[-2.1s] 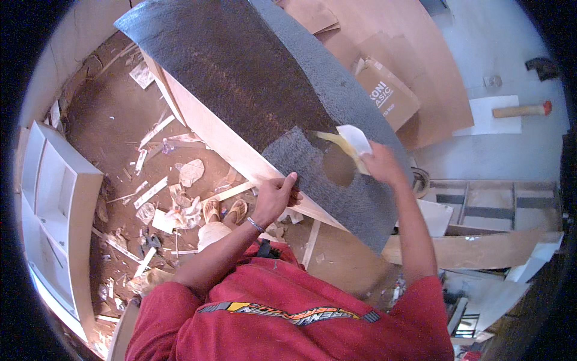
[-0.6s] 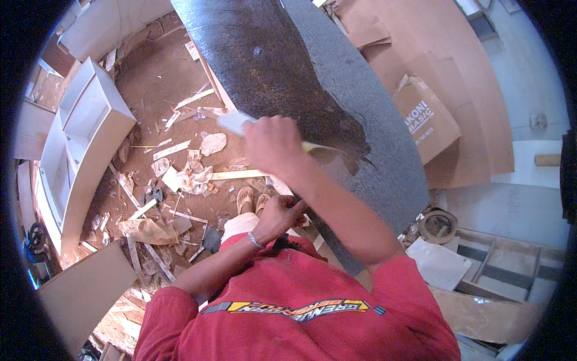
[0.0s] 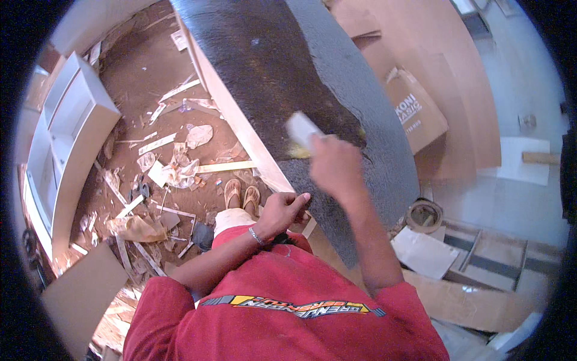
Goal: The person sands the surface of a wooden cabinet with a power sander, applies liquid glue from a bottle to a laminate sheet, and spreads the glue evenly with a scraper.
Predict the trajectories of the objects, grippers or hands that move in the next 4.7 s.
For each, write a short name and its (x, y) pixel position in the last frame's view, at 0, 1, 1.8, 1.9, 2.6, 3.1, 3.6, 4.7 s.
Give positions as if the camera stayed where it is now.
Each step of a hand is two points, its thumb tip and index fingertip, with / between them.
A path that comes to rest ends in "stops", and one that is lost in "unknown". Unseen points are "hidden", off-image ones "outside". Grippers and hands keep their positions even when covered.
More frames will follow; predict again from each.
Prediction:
dark gray laminate sheet: (293, 81) (309, 92) (299, 93) (304, 92) (297, 93) (308, 95) (305, 93) (322, 111)
white glue scraper card: (304, 131) (345, 106) (279, 145) (318, 133) (275, 131) (342, 139) (282, 146) (313, 235)
left hand: (308, 198)/(302, 212) (291, 171)/(291, 185) (311, 204)/(306, 216) (311, 206)/(308, 218) (298, 182)/(290, 190) (319, 212)/(310, 221) (316, 209)/(310, 220) (372, 181)/(362, 176)
right hand: (321, 155)/(322, 146) (362, 123)/(354, 107) (302, 159)/(294, 144) (338, 151)/(330, 135) (300, 146)/(296, 139) (355, 146)/(343, 133) (302, 161)/(299, 155) (333, 222)/(329, 218)

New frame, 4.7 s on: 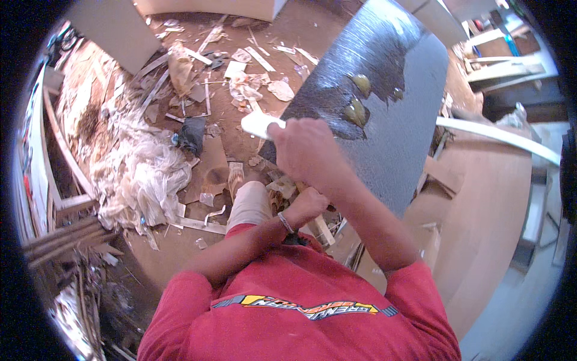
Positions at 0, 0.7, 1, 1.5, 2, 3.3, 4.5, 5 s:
dark gray laminate sheet: (374, 99) (382, 107) (373, 119) (387, 126) (389, 129) (426, 115) (416, 122) (402, 139)
white glue scraper card: (261, 125) (379, 82) (324, 109) (337, 157) (310, 212) (415, 163) (376, 190) (390, 263)
left hand: (340, 198)/(337, 193) (351, 185)/(344, 202) (349, 190)/(340, 201) (362, 200)/(348, 191) (365, 201)/(347, 195) (395, 223)/(391, 224) (406, 195)/(402, 190) (403, 173)/(395, 176)
right hand: (284, 141)/(285, 139) (394, 89)/(388, 76) (346, 118)/(333, 106) (362, 174)/(350, 153) (341, 208)/(328, 204) (428, 164)/(418, 159) (391, 181)/(381, 175) (405, 242)/(400, 240)

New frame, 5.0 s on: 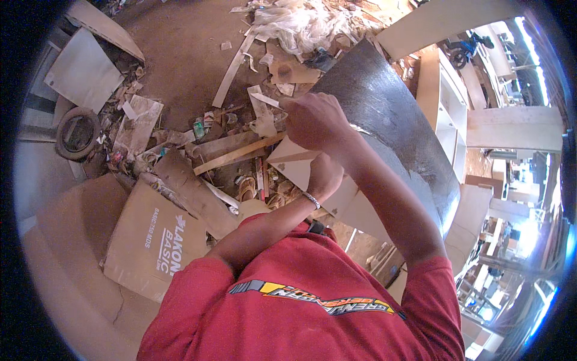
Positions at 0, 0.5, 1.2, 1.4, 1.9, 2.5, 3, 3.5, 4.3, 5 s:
dark gray laminate sheet: (389, 135) (402, 128) (399, 142) (410, 141) (406, 149) (424, 162) (416, 162) (407, 156) (407, 168) (418, 174)
white glue scraper card: (268, 100) (365, 139) (309, 159) (390, 141) (370, 138) (419, 174) (405, 155) (408, 173) (408, 185) (437, 195)
left hand: (346, 159)/(340, 154) (352, 149)/(352, 162) (363, 182)/(359, 172) (373, 178)/(366, 190) (382, 196)/(374, 203) (389, 195)/(380, 205) (396, 209)/(392, 216) (394, 211)/(389, 216) (396, 226)/(388, 226) (411, 226)/(407, 233)
right hand: (295, 121)/(296, 118) (386, 153)/(378, 141) (341, 169)/(335, 161) (399, 165)/(394, 151) (384, 162)/(380, 157) (422, 191)/(419, 178) (410, 177)/(406, 172) (417, 199)/(415, 184) (413, 202)/(411, 198) (439, 212)/(440, 200)

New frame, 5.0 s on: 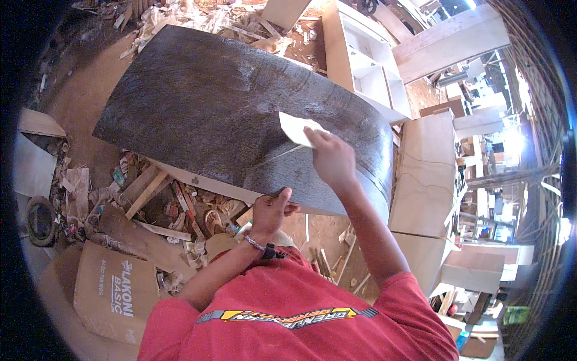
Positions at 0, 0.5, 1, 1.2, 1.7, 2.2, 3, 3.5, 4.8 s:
dark gray laminate sheet: (261, 117) (276, 129) (293, 136) (297, 124) (273, 125) (245, 114) (254, 119) (261, 122) (322, 150)
white glue scraper card: (298, 129) (287, 128) (240, 236) (273, 176) (281, 121) (267, 105) (215, 164) (273, 126) (359, 186)
left hand: (288, 190)/(292, 201) (297, 195)/(295, 201) (322, 202)/(320, 205) (309, 199)/(312, 205) (245, 184)/(246, 194) (246, 174)/(250, 190) (284, 190)/(285, 199) (283, 187)/(289, 202) (314, 199)/(316, 208)
right hand: (317, 151)/(306, 133) (308, 147)/(300, 142) (269, 232)/(264, 226) (312, 193)/(296, 177) (310, 132)/(297, 124) (289, 114)/(280, 108) (260, 175)/(242, 164) (295, 146)/(287, 140) (381, 189)/(366, 183)

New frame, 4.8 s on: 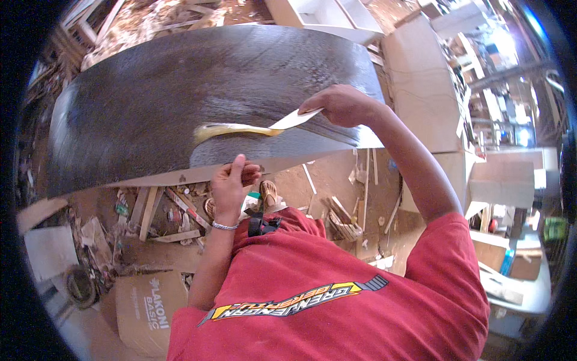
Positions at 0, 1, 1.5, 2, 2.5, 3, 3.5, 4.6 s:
dark gray laminate sheet: (225, 99) (263, 100) (254, 97) (219, 98) (187, 101) (173, 106) (156, 107) (139, 125)
white glue scraper card: (295, 119) (335, 132) (324, 113) (289, 159) (262, 105) (245, 161) (220, 107) (152, 191)
left hand: (239, 157)/(250, 165) (229, 159)/(238, 167) (229, 158)/(239, 167) (223, 160)/(233, 169) (214, 162)/(223, 172) (210, 165)/(217, 175) (213, 165)/(221, 177) (167, 199)/(165, 190)
right hand: (328, 112)/(304, 111) (360, 152)/(348, 140) (346, 139)/(331, 121) (328, 169)/(307, 154) (299, 121)/(282, 109) (287, 173)/(265, 158) (256, 123)/(245, 117) (190, 203)/(184, 193)

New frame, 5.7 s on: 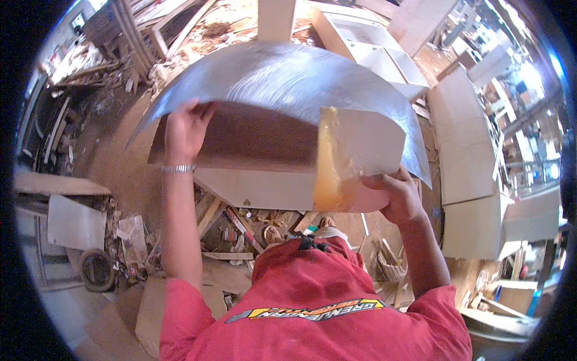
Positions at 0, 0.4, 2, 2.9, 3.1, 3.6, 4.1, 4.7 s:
dark gray laminate sheet: (284, 79) (279, 15) (522, 110) (549, 194) (558, 204) (561, 213) stops
white glue scraper card: (359, 155) (244, 102) (439, 176) hidden hidden hidden hidden hidden
left hand: (192, 99)/(196, 93) (207, 17)/(223, 12) unknown
right hand: (367, 179)/(359, 158) (280, 125)/(275, 110) (517, 209)/(519, 195) (547, 248)/(551, 243) (552, 246)/(555, 242) (554, 249)/(555, 244) (555, 240)/(553, 242) (560, 221)/(560, 218)

